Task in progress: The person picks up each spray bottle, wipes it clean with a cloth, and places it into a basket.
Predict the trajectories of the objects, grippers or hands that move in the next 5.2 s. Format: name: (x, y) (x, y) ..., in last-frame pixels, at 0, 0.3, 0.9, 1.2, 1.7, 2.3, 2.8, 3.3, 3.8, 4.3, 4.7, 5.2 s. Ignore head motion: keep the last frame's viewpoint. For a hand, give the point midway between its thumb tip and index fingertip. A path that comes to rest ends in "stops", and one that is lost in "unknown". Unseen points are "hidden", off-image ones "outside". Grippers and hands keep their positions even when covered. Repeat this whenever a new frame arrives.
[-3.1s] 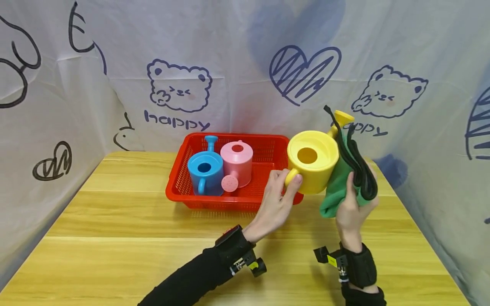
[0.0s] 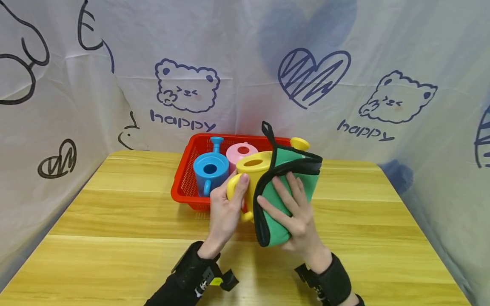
yellow watering can: (255, 177) (250, 170) (266, 184) (267, 187) (255, 170) (262, 183) (254, 174) (247, 168) (250, 169) (261, 183) (252, 171) (258, 178)
left hand: (248, 175) (248, 173) (253, 177) (253, 176) (251, 174) (248, 173) (246, 173) (248, 172) (251, 174) (257, 182) (251, 174) (253, 176)
right hand: (258, 212) (253, 221) (276, 194) (278, 187) (257, 214) (281, 183) (262, 198) (259, 204) (261, 203) (273, 200) (261, 203) (268, 201)

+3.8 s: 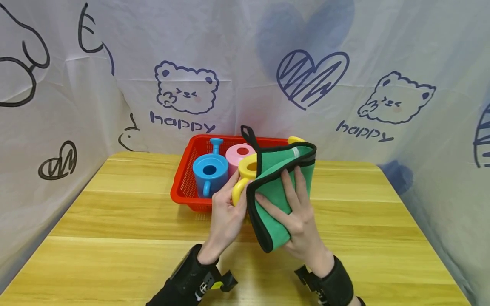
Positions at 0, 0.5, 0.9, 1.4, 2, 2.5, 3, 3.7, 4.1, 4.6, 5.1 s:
yellow watering can: (249, 170) (260, 184) (251, 172) (257, 179) (251, 156) (256, 181) (252, 156) (254, 178) (251, 155) (255, 180) (243, 165)
green cloth with black trim: (279, 191) (289, 188) (281, 191) (286, 191) (273, 196) (288, 191) (274, 197) (284, 193) (273, 197) (286, 191) (276, 195)
left hand: (250, 175) (256, 183) (250, 175) (252, 177) (240, 170) (245, 173) (241, 170) (244, 173) (239, 170) (244, 173) (243, 170)
right hand: (260, 204) (272, 201) (260, 204) (267, 202) (254, 219) (271, 203) (253, 218) (265, 208) (253, 220) (267, 203) (256, 213)

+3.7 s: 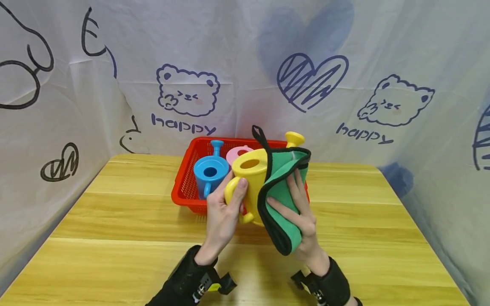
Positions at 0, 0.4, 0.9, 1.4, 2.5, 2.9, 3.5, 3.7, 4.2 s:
yellow watering can: (254, 180) (252, 157) (255, 181) (243, 167) (265, 189) (258, 178) (262, 181) (259, 177) (263, 184)
green cloth with black trim: (284, 195) (273, 198) (286, 193) (276, 197) (293, 189) (284, 194) (288, 192) (285, 194) (289, 192)
left hand: (245, 175) (239, 171) (244, 175) (244, 172) (257, 183) (255, 184) (258, 188) (256, 193) (257, 187)
right hand: (265, 209) (253, 221) (267, 205) (256, 214) (275, 201) (262, 208) (268, 206) (261, 209) (270, 204)

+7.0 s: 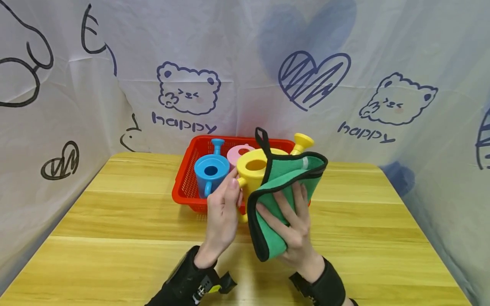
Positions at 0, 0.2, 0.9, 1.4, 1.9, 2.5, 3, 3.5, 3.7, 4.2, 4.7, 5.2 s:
yellow watering can: (254, 177) (261, 175) (272, 180) (273, 161) (266, 167) (247, 170) (253, 174) (263, 182) (260, 183) (248, 175) (266, 192) (258, 187)
green cloth with black trim: (283, 198) (289, 195) (301, 189) (312, 191) (319, 189) (316, 188) (322, 187) (308, 184) (292, 182) (284, 192) (294, 184) (287, 189)
left hand: (241, 176) (248, 191) (252, 179) (253, 185) (239, 184) (253, 200) (252, 205) (258, 211) (258, 212) (267, 215) (265, 219) (266, 221)
right hand: (259, 211) (264, 207) (286, 200) (313, 188) (322, 188) (319, 187) (325, 187) (303, 181) (284, 185) (266, 203) (283, 186) (275, 192)

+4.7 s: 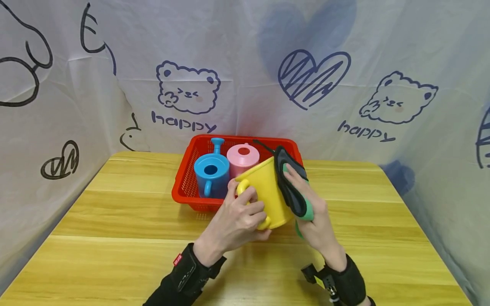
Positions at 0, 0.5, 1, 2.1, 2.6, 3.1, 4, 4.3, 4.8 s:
yellow watering can: (266, 191) (258, 186) (249, 180) (268, 193) (251, 180) (259, 188) (247, 178) (259, 188) (257, 185)
green cloth with black trim: (293, 184) (286, 188) (284, 192) (294, 184) (284, 190) (288, 186) (282, 190) (287, 187) (285, 187)
right hand: (283, 185) (274, 191) (266, 203) (282, 183) (266, 200) (274, 190) (263, 199) (274, 190) (270, 193)

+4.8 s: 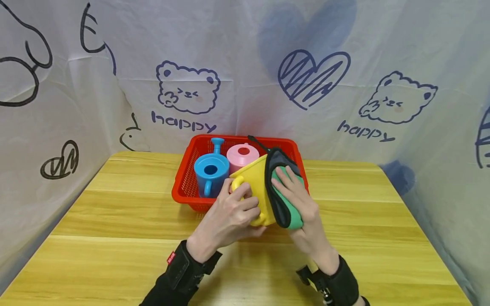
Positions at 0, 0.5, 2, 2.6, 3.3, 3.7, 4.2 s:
yellow watering can: (256, 184) (258, 178) (279, 169) (279, 170) (276, 174) (276, 175) (273, 177)
green cloth with black trim: (285, 187) (314, 189) (343, 183) (343, 182) (335, 180) (340, 177) (338, 196)
left hand: (260, 215) (255, 209) (268, 179) (273, 178) (273, 180) (271, 186) (270, 195)
right hand: (270, 192) (311, 182) (352, 178) (349, 178) (339, 174) (338, 167) (331, 191)

